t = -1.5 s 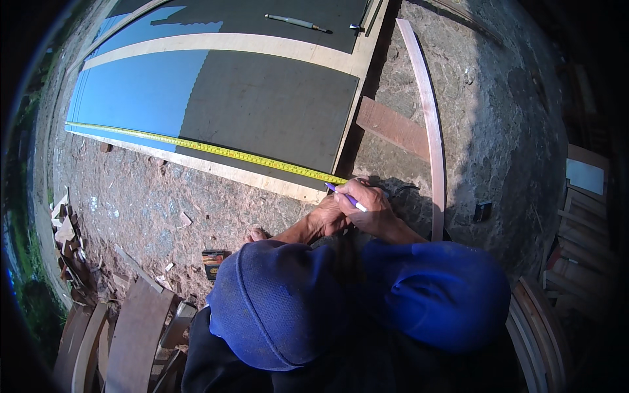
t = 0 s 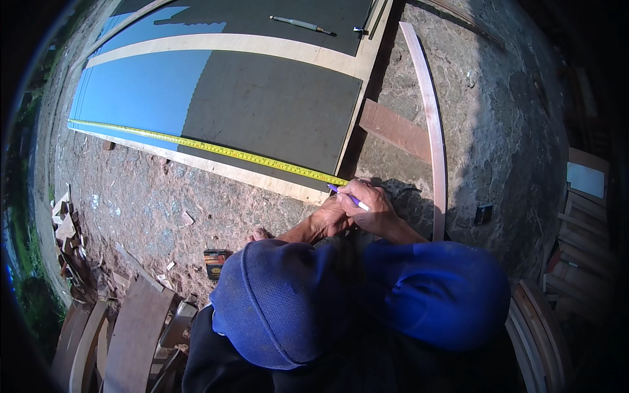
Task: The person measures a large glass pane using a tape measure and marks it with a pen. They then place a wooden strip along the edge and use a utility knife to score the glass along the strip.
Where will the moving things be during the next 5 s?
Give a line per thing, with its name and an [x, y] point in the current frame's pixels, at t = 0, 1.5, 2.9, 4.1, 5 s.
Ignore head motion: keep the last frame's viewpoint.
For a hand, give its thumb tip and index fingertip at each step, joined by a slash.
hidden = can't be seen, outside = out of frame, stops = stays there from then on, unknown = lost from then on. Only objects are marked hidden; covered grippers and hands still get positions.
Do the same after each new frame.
orange tape measure with yellow blade: [338, 182] [349, 191] [380, 165] hidden [472, 132]
purple and white marker pen: [349, 197] [365, 167] [386, 150] [455, 106] [404, 89]
left hand: [356, 193]/[363, 194] [161, 148]/[172, 136] [295, 136]/[297, 123] [178, 175]/[176, 162] [205, 157]/[210, 147]
right hand: [342, 197]/[343, 191] [358, 198]/[356, 160] [365, 174]/[379, 138] [440, 122]/[452, 108] [407, 102]/[394, 83]

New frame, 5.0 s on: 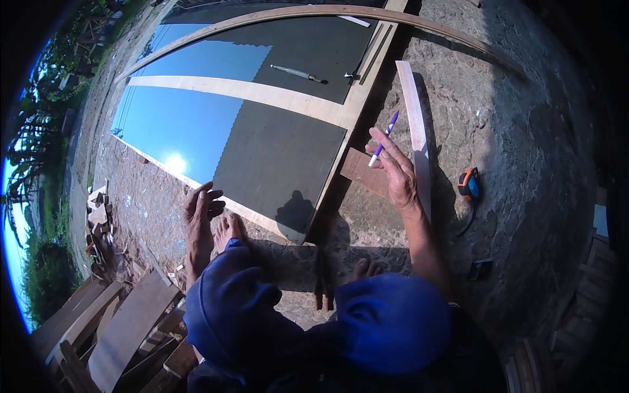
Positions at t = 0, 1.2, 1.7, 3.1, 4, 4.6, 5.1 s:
purple and white marker pen: [384, 138] [394, 105] [410, 90] [404, 100] [388, 96] [336, 115] [326, 159]
small white pen cap: outside outside outside outside [321, 37] [309, 92] [315, 138]
left hand: [205, 191]/[212, 182] [192, 197]/[186, 187] [207, 181]/[198, 144] [302, 5]/[304, 2] outside [302, 95]/[307, 91] [305, 137]/[314, 137]
right hand: [385, 152]/[377, 131] [388, 117]/[386, 110] [405, 117]/[403, 106] [394, 107]/[400, 108] [383, 106]/[387, 106] [344, 133]/[346, 120] [332, 188]/[338, 168]

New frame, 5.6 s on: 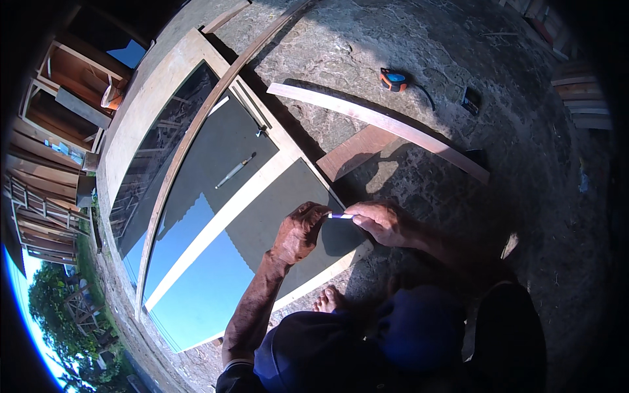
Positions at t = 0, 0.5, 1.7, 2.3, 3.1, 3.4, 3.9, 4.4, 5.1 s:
purple and white marker pen: [342, 216] [384, 166] [408, 178] stops
small white pen cap: [328, 214] [367, 155] [391, 169] stops
flat pinkish wooden strip: [383, 122] [383, 122] [361, 106] [309, 167] [294, 195] [313, 200] [311, 207] [315, 204] [320, 203]
left hand: [321, 221]/[329, 212] [264, 236]/[255, 221] [260, 213]/[248, 202] [262, 209]/[251, 196] [278, 185]/[283, 183] [297, 180]/[275, 165] [299, 182]/[281, 166] [302, 184]/[283, 167] [311, 186]/[291, 169]
right hand: [355, 217]/[347, 214] [395, 177]/[388, 162] [419, 151]/[419, 130] [365, 251]/[372, 226] [351, 274]/[357, 247] [361, 270]/[370, 250] [359, 272]/[370, 255] [361, 272]/[370, 251] [365, 275]/[374, 254]

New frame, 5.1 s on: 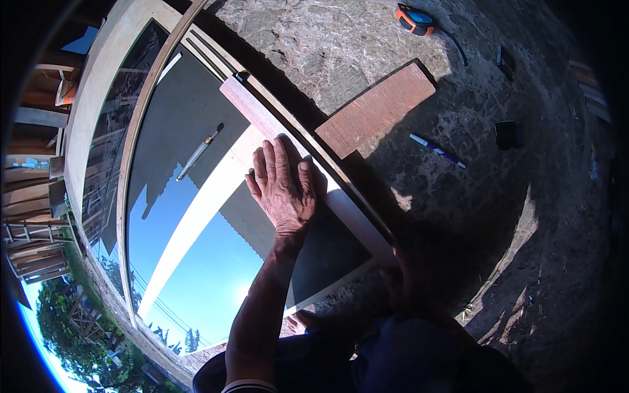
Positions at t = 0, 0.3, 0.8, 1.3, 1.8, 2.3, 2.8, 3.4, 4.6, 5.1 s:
flat pinkish wooden strip: [316, 179] [316, 175] [327, 157] [316, 171] [318, 180] [319, 184] [319, 187] [315, 188] [317, 178] [318, 179]
left hand: [308, 163]/[276, 141] [307, 165]/[273, 141] [303, 164]/[274, 139] [299, 164]/[269, 141] [302, 163]/[269, 141] [300, 162]/[269, 139] [294, 161]/[267, 137] unknown
right hand: [385, 275]/[395, 249] [387, 276]/[397, 250] [402, 278]/[416, 249] [392, 277]/[406, 252] [390, 278]/[400, 252] [391, 277]/[400, 250] [383, 281]/[392, 252] [383, 281]/[391, 252] [388, 276]/[396, 250] [387, 277]/[396, 251]

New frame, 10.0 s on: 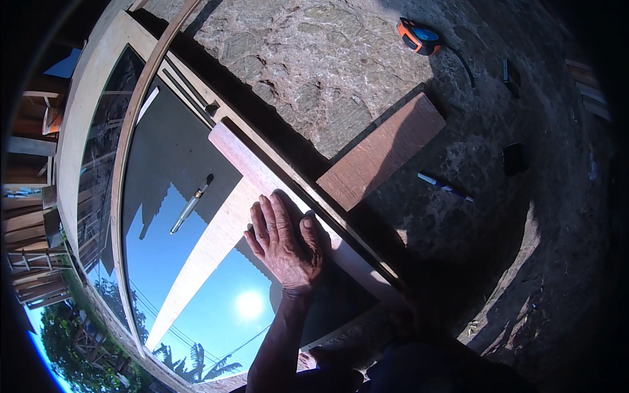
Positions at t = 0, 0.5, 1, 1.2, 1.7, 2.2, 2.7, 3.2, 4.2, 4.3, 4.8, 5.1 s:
flat pinkish wooden strip: [319, 229] [322, 226] [323, 229] [326, 229] [328, 228] [321, 225] [324, 223] [324, 226] [327, 240] stops

